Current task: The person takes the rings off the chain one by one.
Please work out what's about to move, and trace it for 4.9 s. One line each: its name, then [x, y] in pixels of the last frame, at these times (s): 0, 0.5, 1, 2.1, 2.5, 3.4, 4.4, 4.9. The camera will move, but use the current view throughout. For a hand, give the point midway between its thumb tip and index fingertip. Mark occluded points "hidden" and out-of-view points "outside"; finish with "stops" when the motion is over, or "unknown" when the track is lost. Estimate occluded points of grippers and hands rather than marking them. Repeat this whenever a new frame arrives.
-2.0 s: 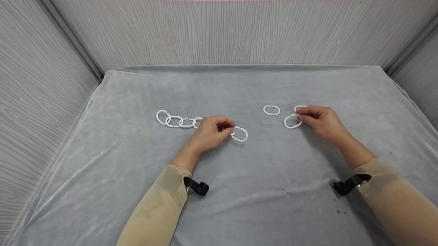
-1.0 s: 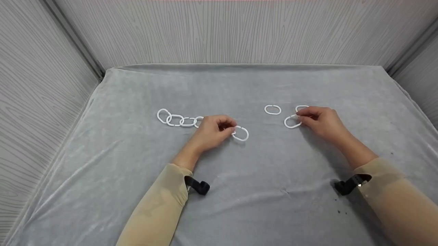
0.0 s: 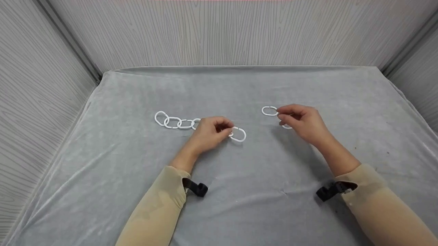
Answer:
white plastic C-ring: [237, 134] [237, 133] [237, 132] [238, 132] [239, 132] [240, 129] [245, 124] [245, 124]
right hand: [275, 111] [252, 119] [243, 125] [240, 129] [240, 129] [243, 125] [247, 121] [248, 121]

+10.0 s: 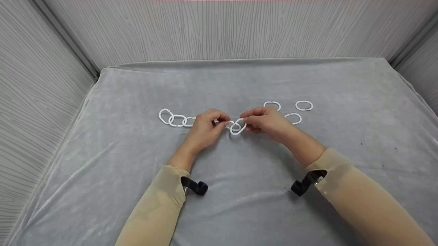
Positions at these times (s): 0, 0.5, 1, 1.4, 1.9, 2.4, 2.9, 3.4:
white plastic C-ring: [238, 126] [238, 126] [238, 126] [238, 126] [238, 127] [238, 125] [250, 119] [260, 120]
right hand: [239, 116] [240, 116] [239, 116] [239, 116] [238, 116] [241, 116] [253, 111] [264, 112]

